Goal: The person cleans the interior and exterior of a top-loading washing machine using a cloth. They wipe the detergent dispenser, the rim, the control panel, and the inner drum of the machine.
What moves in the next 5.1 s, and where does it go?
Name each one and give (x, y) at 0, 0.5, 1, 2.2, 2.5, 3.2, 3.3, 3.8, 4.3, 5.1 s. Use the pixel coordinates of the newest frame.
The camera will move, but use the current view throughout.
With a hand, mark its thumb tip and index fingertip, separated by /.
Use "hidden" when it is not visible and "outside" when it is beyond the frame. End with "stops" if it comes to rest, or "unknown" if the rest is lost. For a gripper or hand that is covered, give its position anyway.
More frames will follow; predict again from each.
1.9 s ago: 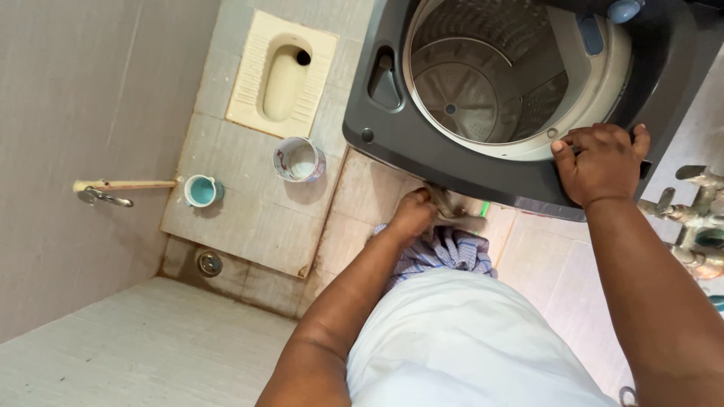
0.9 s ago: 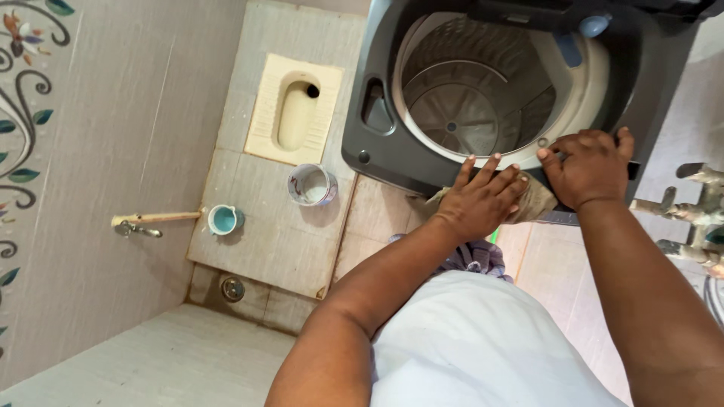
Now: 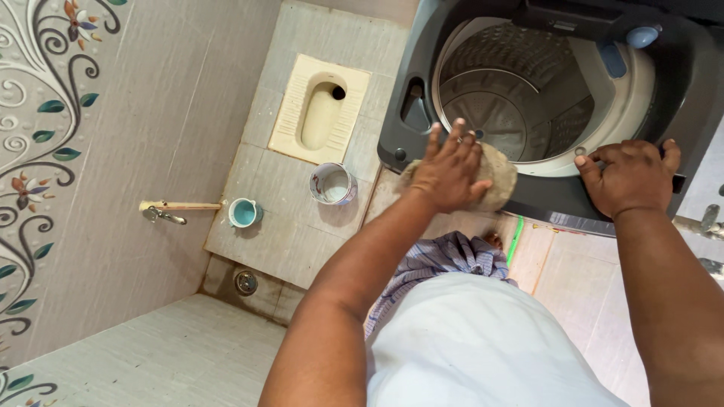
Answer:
beige cleaning cloth: (489, 179) (510, 196) (466, 176) (428, 183) (426, 182) (421, 178) (423, 178) (407, 163) (384, 155) (395, 162)
left hand: (487, 180)/(476, 141) (534, 199)/(529, 179) (475, 173)/(462, 149) (447, 143)/(420, 127) (462, 147)/(422, 108) (462, 140)/(423, 96) (464, 141)/(422, 96) (474, 159)/(429, 113) (471, 143)/(431, 134) (395, 181)/(402, 174)

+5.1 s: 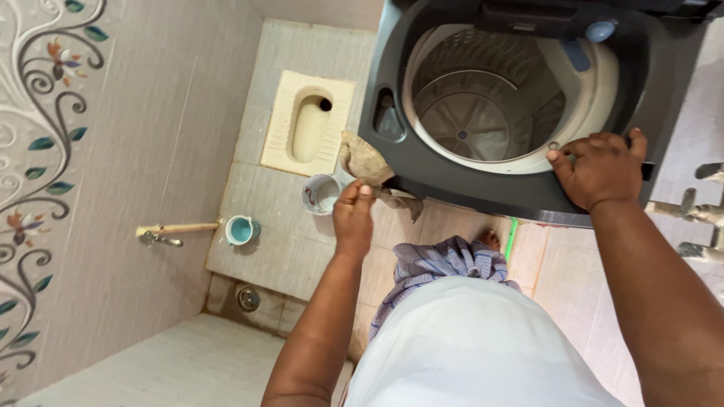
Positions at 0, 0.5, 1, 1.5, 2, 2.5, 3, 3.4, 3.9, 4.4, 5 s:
beige cleaning cloth: (371, 166) (365, 199) (498, 322) (388, 184) (402, 142) (415, 147) (415, 151) (400, 145) (401, 151) (309, 170) (383, 49)
left hand: (366, 185)/(372, 177) (343, 216)/(351, 205) outside (331, 161)/(344, 146) (484, 189)/(489, 186) (484, 224)/(490, 210) (338, 146)/(350, 161) (322, 136)/(318, 132) (322, 132)/(321, 134) (220, 157)/(215, 168) (386, 65)/(380, 59)

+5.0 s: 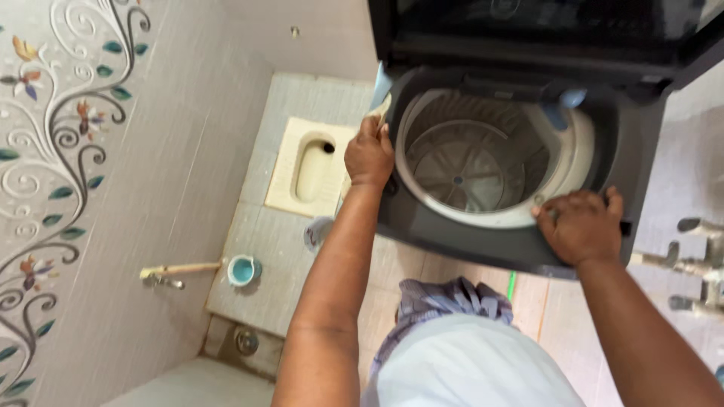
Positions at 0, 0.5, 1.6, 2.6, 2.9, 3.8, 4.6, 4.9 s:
beige cleaning cloth: (381, 111) (389, 91) (407, 87) (388, 111) (390, 107) (391, 103) (384, 106) (382, 115)
left hand: (383, 126)/(378, 120) (416, 127)/(393, 89) (420, 129)/(408, 78) (422, 150)/(400, 104) (418, 152)/(397, 105) (421, 147)/(402, 98) (403, 131)/(384, 102) (378, 99)/(393, 97)
right hand: (535, 209)/(548, 210) (533, 208)/(544, 209) (544, 211)/(560, 214) (543, 212)/(559, 215) (542, 212)/(559, 215) (543, 215)/(560, 218) stops

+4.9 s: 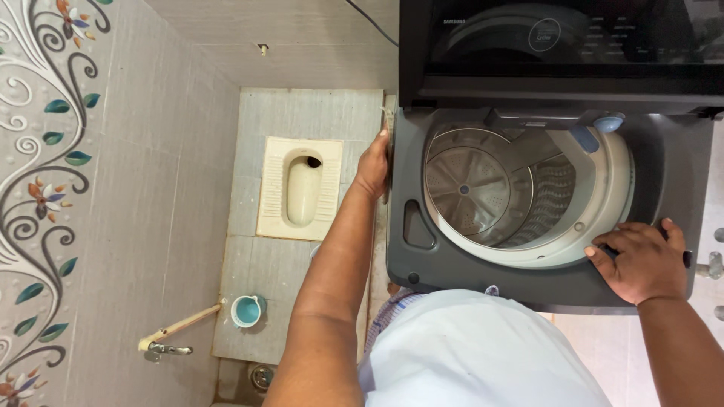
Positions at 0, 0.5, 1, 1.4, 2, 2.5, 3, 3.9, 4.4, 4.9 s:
beige cleaning cloth: (388, 141) (380, 222) (379, 177) (375, 217) (386, 187) (384, 110) (380, 140) (372, 225) (373, 242) (379, 277)
left hand: (386, 132)/(399, 122) (371, 217)/(388, 207) (365, 174)/(393, 163) (368, 225)/(386, 218) (390, 191)/(396, 174) (395, 80)/(414, 72) (391, 124)/(403, 130) (380, 231)/(383, 223) (373, 252)/(378, 250) (375, 267)/(381, 265)
right hand: (588, 249)/(602, 244) (591, 244)/(603, 242) (593, 234)/(607, 234) (592, 240)/(607, 239) (585, 257)/(596, 259) (578, 268)/(589, 268) (571, 271)/(583, 273) (586, 257)/(596, 262) (586, 251)/(596, 250) (596, 262)/(607, 258)

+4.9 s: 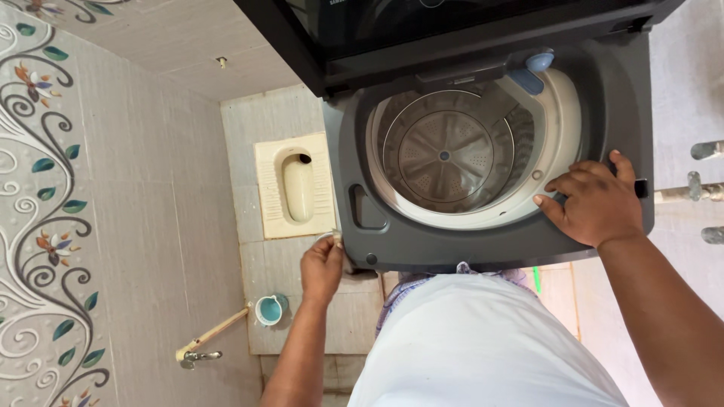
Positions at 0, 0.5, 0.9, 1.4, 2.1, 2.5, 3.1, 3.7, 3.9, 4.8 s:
beige cleaning cloth: (343, 253) (383, 266) (394, 265) (463, 225) (424, 245) (422, 244) (419, 241) (409, 232) (396, 222) (400, 229)
left hand: (337, 245)/(344, 242) (481, 260)/(485, 245) (504, 236)/(509, 222) (339, 131)/(321, 131) (352, 114)/(325, 125) stops
right hand: (539, 199)/(554, 194) (549, 205)/(550, 193) (506, 241)/(493, 226) (487, 139)/(479, 138) (396, 188)/(388, 187) (407, 203)/(405, 206) (399, 195)/(393, 197) (381, 174)/(375, 174) (378, 151)/(371, 147) (373, 173)/(369, 171)

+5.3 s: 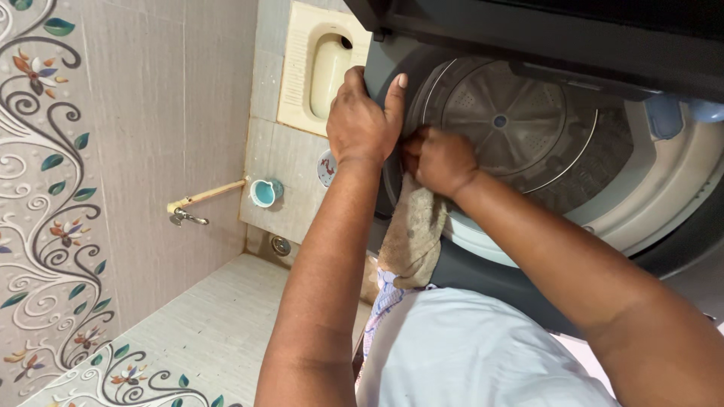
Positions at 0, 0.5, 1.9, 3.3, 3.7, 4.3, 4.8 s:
beige cleaning cloth: (414, 230) (421, 233) (424, 232) (429, 240) (429, 237) (428, 228) (427, 207)
right hand: (406, 157)/(405, 153) (407, 168)/(410, 159) (424, 166)/(412, 159) (417, 195)/(408, 174) (418, 190)/(402, 170) (433, 152)/(402, 131) (438, 115)/(417, 89)

